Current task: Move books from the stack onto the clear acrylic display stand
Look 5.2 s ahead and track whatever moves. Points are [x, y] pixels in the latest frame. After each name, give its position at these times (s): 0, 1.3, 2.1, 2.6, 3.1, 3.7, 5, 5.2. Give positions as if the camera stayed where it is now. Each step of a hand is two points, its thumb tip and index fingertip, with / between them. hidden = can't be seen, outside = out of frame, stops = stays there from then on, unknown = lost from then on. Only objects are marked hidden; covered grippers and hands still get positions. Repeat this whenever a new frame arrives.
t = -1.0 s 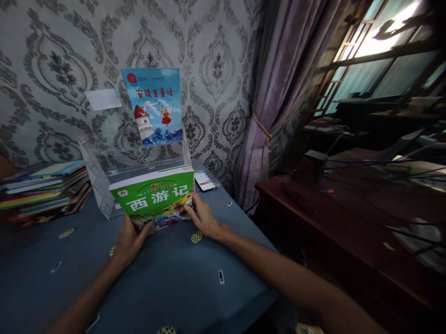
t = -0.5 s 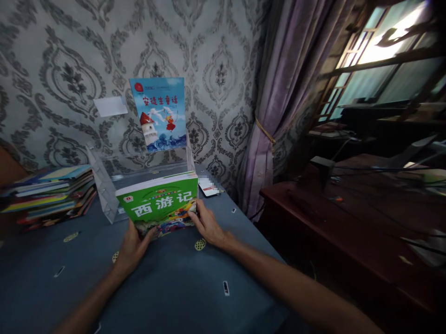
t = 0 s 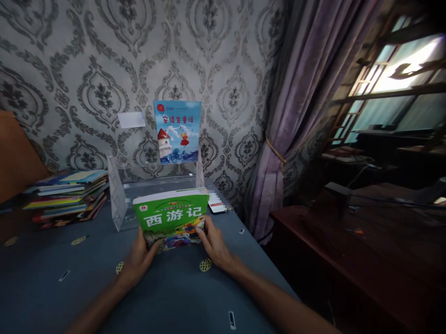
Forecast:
green Journey to the West book: [174, 221] [182, 173] [183, 128] [181, 138] [183, 144] [181, 153] stops
left hand: [157, 237]/[151, 226] [168, 189]/[161, 183] [166, 150]/[150, 130] [168, 155]/[156, 137] [169, 157]/[163, 148] [167, 161]/[162, 159] [162, 148]/[158, 147] [162, 149]/[158, 147]
right hand: [197, 227]/[194, 222] [199, 181]/[201, 182] [199, 140]/[200, 135] [196, 146]/[197, 144] [198, 152]/[199, 152] [198, 157]/[199, 156] [198, 142]/[201, 149] [199, 144]/[200, 150]

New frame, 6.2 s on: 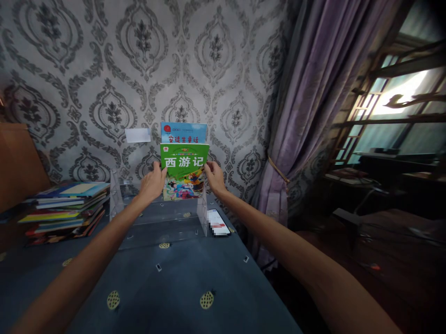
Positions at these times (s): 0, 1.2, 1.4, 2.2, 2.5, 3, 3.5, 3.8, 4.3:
blue carp storybook: [77, 189] [77, 189] [77, 189] [77, 189] [72, 192] [75, 190] [71, 194] [64, 198] [58, 205]
left hand: [165, 169]/[161, 168] [164, 171]/[161, 169] [163, 171]/[160, 169] [112, 218]/[117, 212] [93, 200]/[89, 191] [94, 197]/[94, 195] [67, 205]/[77, 201] [50, 213]/[57, 205] [66, 214]/[76, 201]
right hand: [204, 164]/[203, 163] [212, 172]/[206, 174] [212, 176]/[207, 177] [158, 263]/[163, 279] [160, 267]/[165, 282] [159, 271]/[163, 284] [156, 274]/[161, 288] stops

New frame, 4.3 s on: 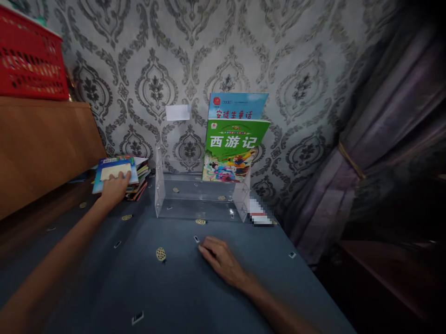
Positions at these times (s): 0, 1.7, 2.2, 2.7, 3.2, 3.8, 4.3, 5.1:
blue carp storybook: [115, 174] [141, 263] [160, 268] [173, 280] [190, 289] [185, 286] [177, 289] [178, 286]
left hand: [122, 182]/[128, 173] [170, 275]/[174, 257] [150, 246]/[154, 234] [170, 243]/[175, 234] [194, 237]/[195, 234] [180, 257]/[183, 242] [180, 244]/[189, 236] [184, 244]/[190, 237]
right hand: [198, 246]/[204, 259] [196, 247]/[203, 260] [199, 253]/[197, 256] [203, 262]/[199, 262] [212, 244]/[207, 242] [212, 243]/[210, 240] [205, 238]/[195, 233] [228, 263]/[219, 259]

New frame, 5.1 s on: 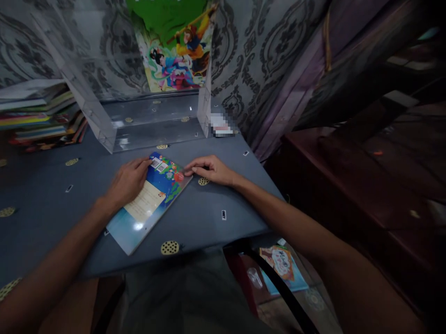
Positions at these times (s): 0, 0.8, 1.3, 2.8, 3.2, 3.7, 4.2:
blue carp storybook: [148, 201] [151, 193] stops
left hand: [147, 169]/[154, 163] [181, 188]/[176, 181] stops
right hand: [190, 171]/[183, 172] [194, 163]/[185, 160] [196, 171]/[184, 162] [194, 171]/[187, 172] [192, 175]/[184, 169] [196, 171]/[191, 171] [194, 171]/[192, 172]

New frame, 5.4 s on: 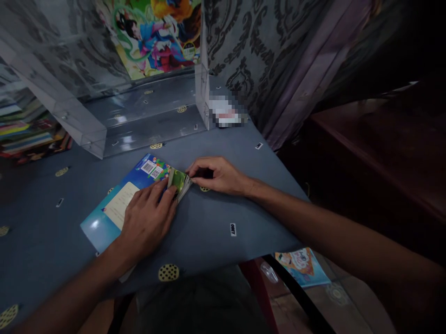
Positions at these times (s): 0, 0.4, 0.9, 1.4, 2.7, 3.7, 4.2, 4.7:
left hand: [174, 199]/[176, 188] [173, 198]/[176, 188] [175, 200]/[177, 188] [174, 199]/[177, 188] [175, 200]/[179, 191] [177, 205]/[185, 188] [177, 204]/[184, 188] [142, 221]/[150, 200]
right hand: [191, 180]/[190, 181] [192, 181]/[191, 185] [196, 190]/[188, 193] [198, 186]/[186, 180] [201, 187]/[191, 192] [201, 188]/[190, 191] [200, 190]/[182, 188] [194, 194]/[184, 189]

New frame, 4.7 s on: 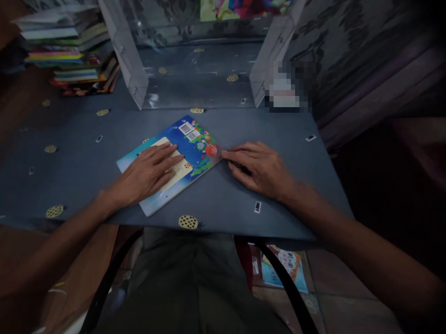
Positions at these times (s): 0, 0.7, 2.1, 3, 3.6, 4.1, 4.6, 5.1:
blue carp storybook: [170, 161] [167, 165] [188, 117] [197, 151] [192, 155] [190, 157] [195, 160] [195, 158]
left hand: [174, 174]/[183, 159] [147, 197]/[154, 170] [147, 105]/[158, 115] [186, 180]/[199, 164] [194, 201]/[203, 188] [190, 199]/[203, 189] [190, 172]/[195, 162] [183, 159]/[189, 147]
right hand: [229, 164]/[219, 157] [220, 167]/[211, 161] [223, 149]/[216, 151] [204, 181]/[208, 187] [220, 162]/[218, 156] [232, 146]/[232, 133] [188, 137]/[183, 127] [202, 128]/[199, 115]

